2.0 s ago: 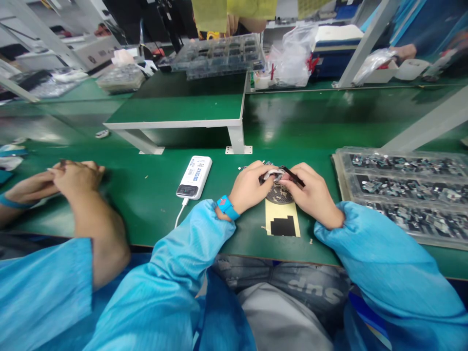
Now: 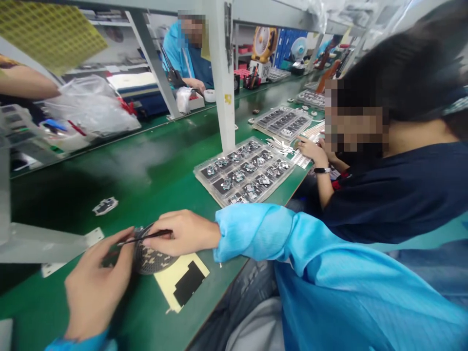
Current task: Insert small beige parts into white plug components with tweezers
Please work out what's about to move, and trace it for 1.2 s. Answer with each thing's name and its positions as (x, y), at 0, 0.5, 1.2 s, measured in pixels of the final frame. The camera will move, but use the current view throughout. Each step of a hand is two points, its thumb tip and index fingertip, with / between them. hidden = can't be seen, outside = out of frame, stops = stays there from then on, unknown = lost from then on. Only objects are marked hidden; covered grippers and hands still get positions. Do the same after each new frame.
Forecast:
black tweezers: (150, 235) (150, 235) (160, 229)
right hand: (143, 248)/(149, 241) (148, 243)/(148, 238) (149, 236)/(150, 238)

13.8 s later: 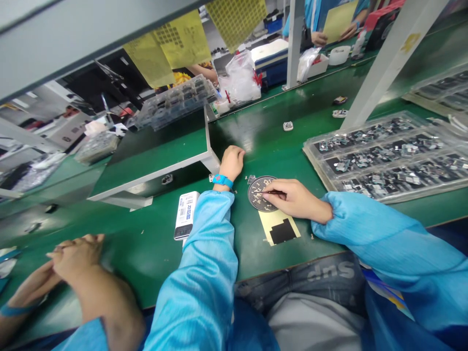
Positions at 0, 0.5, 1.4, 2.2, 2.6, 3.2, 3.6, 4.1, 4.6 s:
black tweezers: (274, 192) (274, 193) (274, 180) (285, 169) (287, 177) (290, 180) (285, 182) (279, 200) (278, 203)
white plug housing: (288, 126) (288, 126) (288, 126) (253, 159) (247, 192) (254, 192) (250, 191) (249, 193) (259, 199)
left hand: (243, 152)/(247, 155) (246, 149)/(245, 144) (275, 144)/(273, 133) (265, 165)/(256, 150) (251, 180)/(255, 181) (260, 194)/(255, 184) (256, 190)/(250, 182) (255, 191)/(257, 183) (263, 194)/(262, 190)
right hand: (266, 196)/(263, 196) (266, 196)/(262, 197) (272, 183)/(268, 181) (275, 178)/(281, 189) (270, 191)/(273, 190) (271, 191)/(272, 187) (269, 191)/(272, 190) (268, 215)/(272, 213) (269, 220)/(272, 215)

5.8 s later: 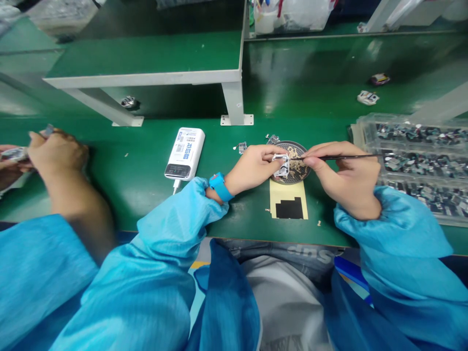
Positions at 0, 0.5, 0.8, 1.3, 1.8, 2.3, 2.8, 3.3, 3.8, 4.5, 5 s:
black tweezers: (333, 157) (332, 158) (333, 157) (330, 159) (342, 145) (435, 128) (419, 146) (305, 160) (311, 149) (314, 148) (316, 148)
white plug housing: (281, 166) (281, 165) (281, 165) (282, 165) (285, 154) (286, 146) (284, 161) (282, 150) (294, 149) (296, 151) (301, 150)
left hand: (284, 161)/(291, 155) (284, 161)/(291, 155) (285, 161)/(291, 154) (286, 162)/(291, 154) (290, 147)/(292, 137) (288, 154)/(280, 137) (293, 158)/(289, 155) (279, 139)/(286, 142) (285, 164)/(295, 141) (293, 163)/(296, 141) (301, 161)/(299, 143)
right hand: (305, 161)/(309, 158) (303, 161)/(306, 158) (304, 161)/(308, 156) (302, 162)/(303, 158) (318, 144)/(319, 149) (409, 135)/(402, 137) (385, 151)/(398, 151) (287, 167)/(283, 162) (291, 158)/(299, 173) (296, 156)/(303, 173) (294, 158)/(296, 150)

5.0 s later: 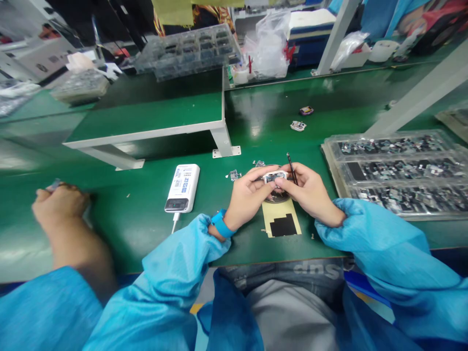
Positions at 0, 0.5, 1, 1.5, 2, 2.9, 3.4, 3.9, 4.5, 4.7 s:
black tweezers: (292, 171) (293, 168) (295, 173) (286, 180) (282, 171) (295, 176) (285, 194) (302, 177) stops
white plug housing: (275, 177) (274, 179) (269, 178) (269, 179) (265, 130) (242, 129) stops
white plug housing: (298, 126) (298, 126) (298, 126) (298, 126) (298, 126) (257, 169) (262, 188) (266, 191) stops
left hand: (281, 183)/(279, 168) (277, 182)/(278, 175) (269, 180)/(276, 171) (268, 182)/(277, 173) (261, 132)/(262, 124) (272, 176)/(265, 159) (269, 186)/(270, 179) (270, 189)/(274, 181) stops
right hand: (276, 182)/(278, 173) (272, 180)/(285, 181) (279, 176)/(280, 174) (279, 181)/(274, 177) (282, 175)/(279, 176) (279, 191)/(280, 190) (276, 209)/(277, 204) (286, 186)/(289, 182) (283, 185)/(285, 182) (283, 186)/(284, 183)

